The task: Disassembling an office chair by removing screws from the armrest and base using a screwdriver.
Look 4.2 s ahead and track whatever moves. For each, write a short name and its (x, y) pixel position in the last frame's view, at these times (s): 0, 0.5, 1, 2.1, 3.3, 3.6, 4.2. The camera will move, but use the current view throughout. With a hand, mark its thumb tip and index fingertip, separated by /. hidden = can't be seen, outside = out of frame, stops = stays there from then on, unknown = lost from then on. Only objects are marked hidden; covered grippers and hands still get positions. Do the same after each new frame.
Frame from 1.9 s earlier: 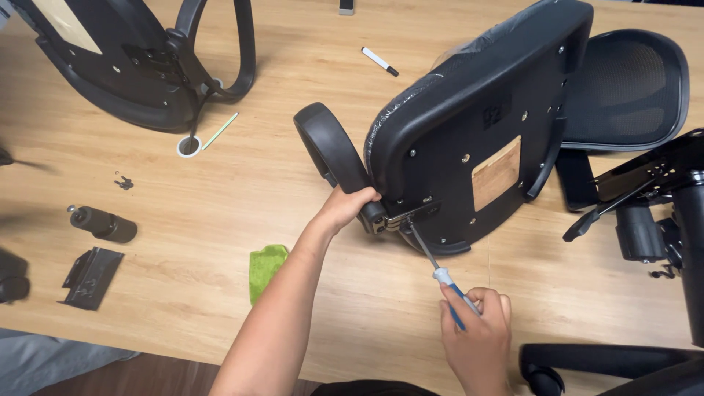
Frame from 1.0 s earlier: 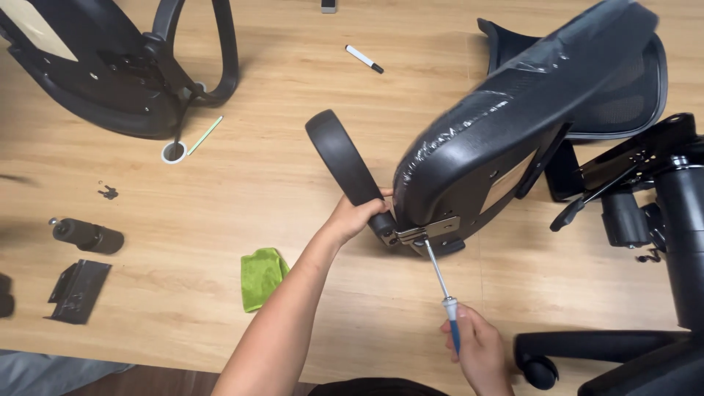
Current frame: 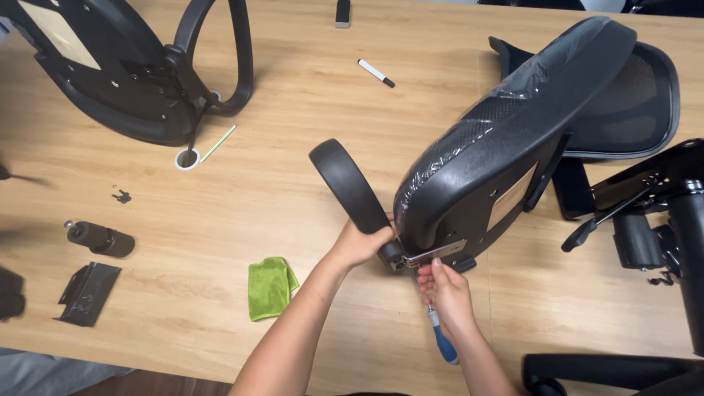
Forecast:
black chair seat: (506, 148) (490, 147) (565, 156) (510, 153) (507, 150) (500, 150) (576, 153)
black loop armrest: (352, 196) (350, 205) (380, 203) (366, 201) (362, 204) (362, 199) (385, 183)
left hand: (396, 229)/(398, 222) (400, 236)/(398, 225) (430, 243)/(444, 220) (416, 236)/(419, 212) (413, 237)/(413, 214) (412, 232)/(414, 216) (432, 226)/(444, 210)
right hand: (437, 261)/(422, 273) (434, 258)/(436, 265) (465, 274)/(473, 265) (455, 263)/(458, 265) (450, 265)/(456, 261) (447, 262)/(454, 258) (458, 268)/(465, 265)

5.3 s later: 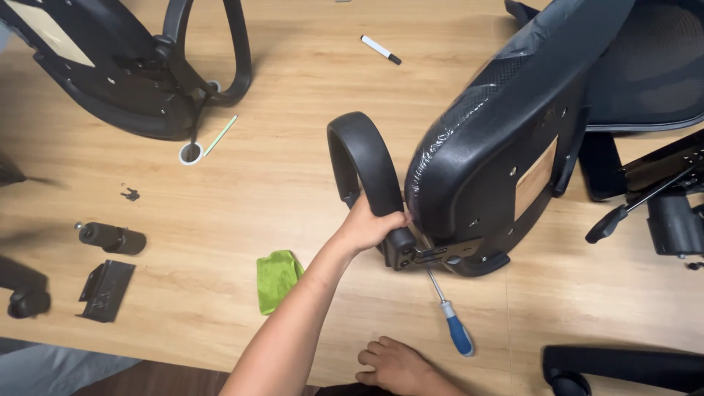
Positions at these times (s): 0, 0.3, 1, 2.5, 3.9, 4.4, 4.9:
black chair seat: (506, 143) (502, 141) (515, 148) (423, 174) (385, 118) stops
black loop armrest: (366, 181) (362, 187) (361, 191) (289, 224) (343, 234) (345, 242) (315, 236)
left hand: (405, 217)/(404, 206) (403, 220)/(401, 210) (398, 224)/(400, 217) (297, 267)/(298, 239) (391, 260)/(379, 258) (379, 213)/(377, 219) (333, 261)/(331, 249)
right hand: (374, 383)/(362, 380) (437, 314)/(434, 309) (515, 284)/(529, 279) (444, 263)/(469, 258) (487, 272)/(486, 263) (502, 283)/(504, 281) (507, 283)/(511, 281)

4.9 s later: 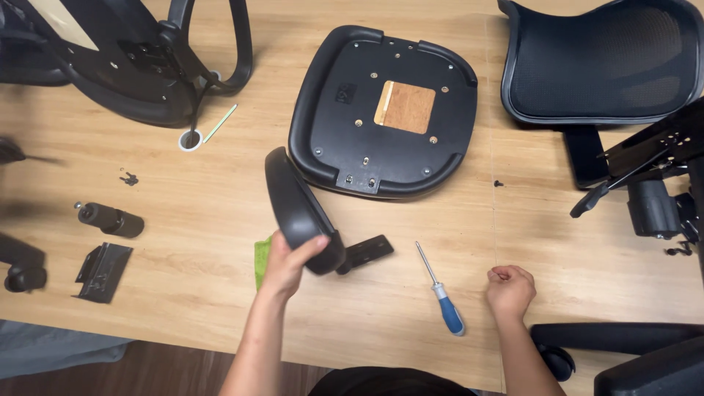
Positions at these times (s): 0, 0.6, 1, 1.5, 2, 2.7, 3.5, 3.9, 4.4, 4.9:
black loop armrest: (305, 215) (279, 231) (289, 234) (274, 240) stops
handful of black screws: hidden hidden hidden hidden (342, 237) (384, 201) (441, 195) (465, 193) (475, 190) hidden
left hand: (322, 239)/(320, 229) (241, 288)/(243, 267) (264, 283)/(257, 284) (307, 242)/(310, 230) (334, 226)/(349, 226) (381, 188)/(390, 185) (456, 201)/(454, 200) (463, 196)/(465, 188) (471, 190)/(474, 173) (483, 191)/(488, 182)
right hand: (492, 273)/(496, 272) (461, 261)/(470, 253) (402, 239)/(408, 226) (380, 231)/(380, 228) (347, 232)/(346, 224) (407, 202)/(399, 205) (459, 211)/(456, 206) (463, 226)/(461, 217) (462, 240)/(463, 231) (516, 274)/(515, 267)

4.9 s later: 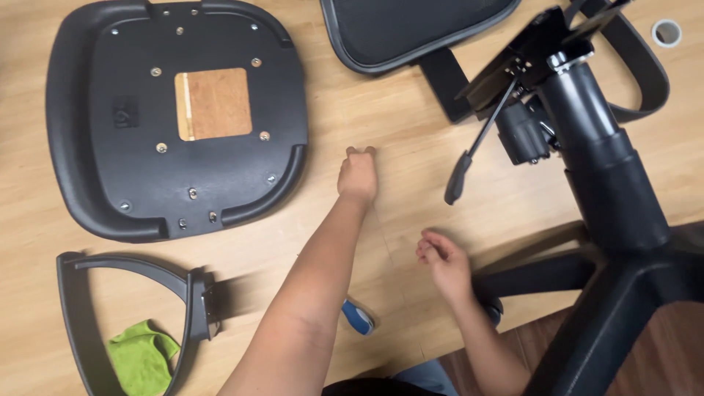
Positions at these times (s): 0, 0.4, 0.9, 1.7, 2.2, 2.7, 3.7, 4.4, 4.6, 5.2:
handful of black screws: hidden hidden hidden (448, 222) hidden hidden (376, 314) (410, 248) hidden hidden
left hand: (368, 166)/(371, 153) (371, 199)/(372, 190) (388, 224)/(383, 203) (429, 219)/(429, 208) (532, 241)/(517, 236) (520, 242)/(501, 232) (343, 244)/(354, 250) (336, 173)/(362, 172) (432, 158)/(436, 154) (626, 140)/(608, 132)
right hand: (425, 242)/(422, 233) (430, 223)/(423, 216) (407, 225)/(402, 217) (425, 201)/(406, 204) (437, 200)/(425, 205) (451, 254)/(449, 269) (364, 253)/(349, 258) (417, 169)/(402, 170) (540, 151)/(522, 156) (600, 149)/(593, 147)

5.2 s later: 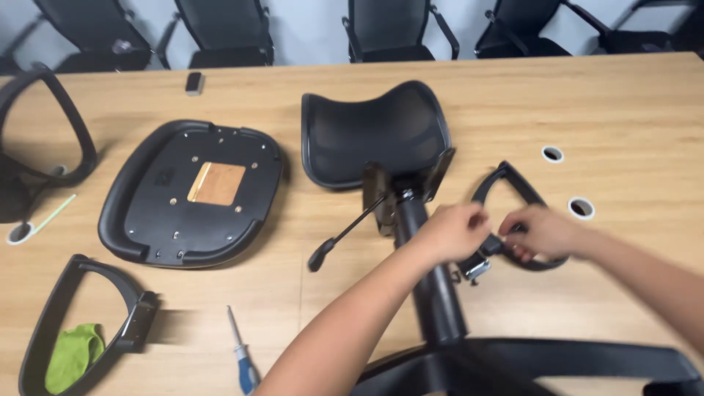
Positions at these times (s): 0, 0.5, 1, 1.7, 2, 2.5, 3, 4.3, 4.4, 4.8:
chair base with gas column and tilt mechanism: (432, 280) (432, 280) (432, 280) (432, 280) (429, 275) (409, 280) (386, 277) stops
handful of black screws: hidden hidden (476, 246) (501, 254) stops
left hand: (489, 227)/(485, 221) (460, 262)/(459, 253) (458, 259)/(458, 248) (425, 222)/(424, 212) (399, 220)/(387, 216) (405, 244)/(381, 214) (353, 232)/(353, 237) (324, 297)/(318, 286) (335, 301)/(325, 291) (328, 318)/(328, 312)
right hand: (506, 240)/(504, 239) (487, 246)/(484, 249) (480, 249)/(472, 244) (452, 201)/(439, 212) (417, 226)/(409, 231) (429, 234)/(422, 236) (396, 276)/(386, 277) (379, 300)/(371, 299) stops

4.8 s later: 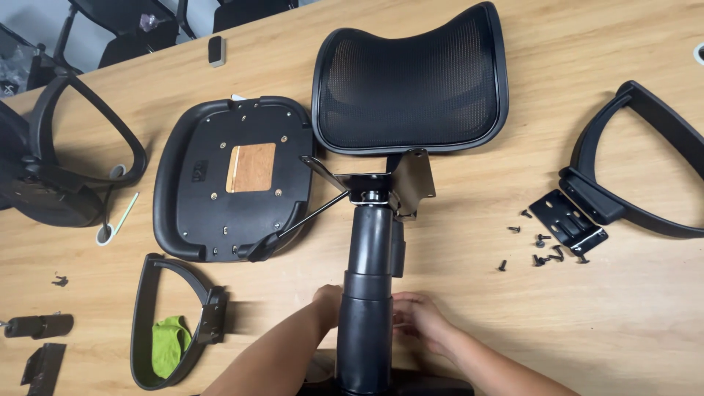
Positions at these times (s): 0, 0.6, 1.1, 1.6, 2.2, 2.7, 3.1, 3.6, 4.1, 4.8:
blue-handled screwdriver: hidden (296, 314) (267, 280) (382, 273) (454, 283) (454, 295) (459, 305) (443, 315) (443, 315) hidden
left hand: (347, 315)/(350, 308) (325, 268)/(322, 274) (240, 202)/(249, 206) (314, 213)/(325, 216) (357, 216)/(368, 212) (367, 218)/(372, 213) (369, 215)/(371, 210) (369, 210)/(373, 209) (372, 217)/(371, 208) (366, 209)/(362, 204)
right hand: (392, 301)/(386, 303) (407, 300)/(398, 297) (402, 258)/(386, 251) (416, 260)/(396, 252) (456, 291)/(461, 282) (456, 301)/(463, 293) (460, 315)/(471, 306) (415, 215)/(414, 217) (417, 213)/(413, 217) (419, 208)/(414, 209)

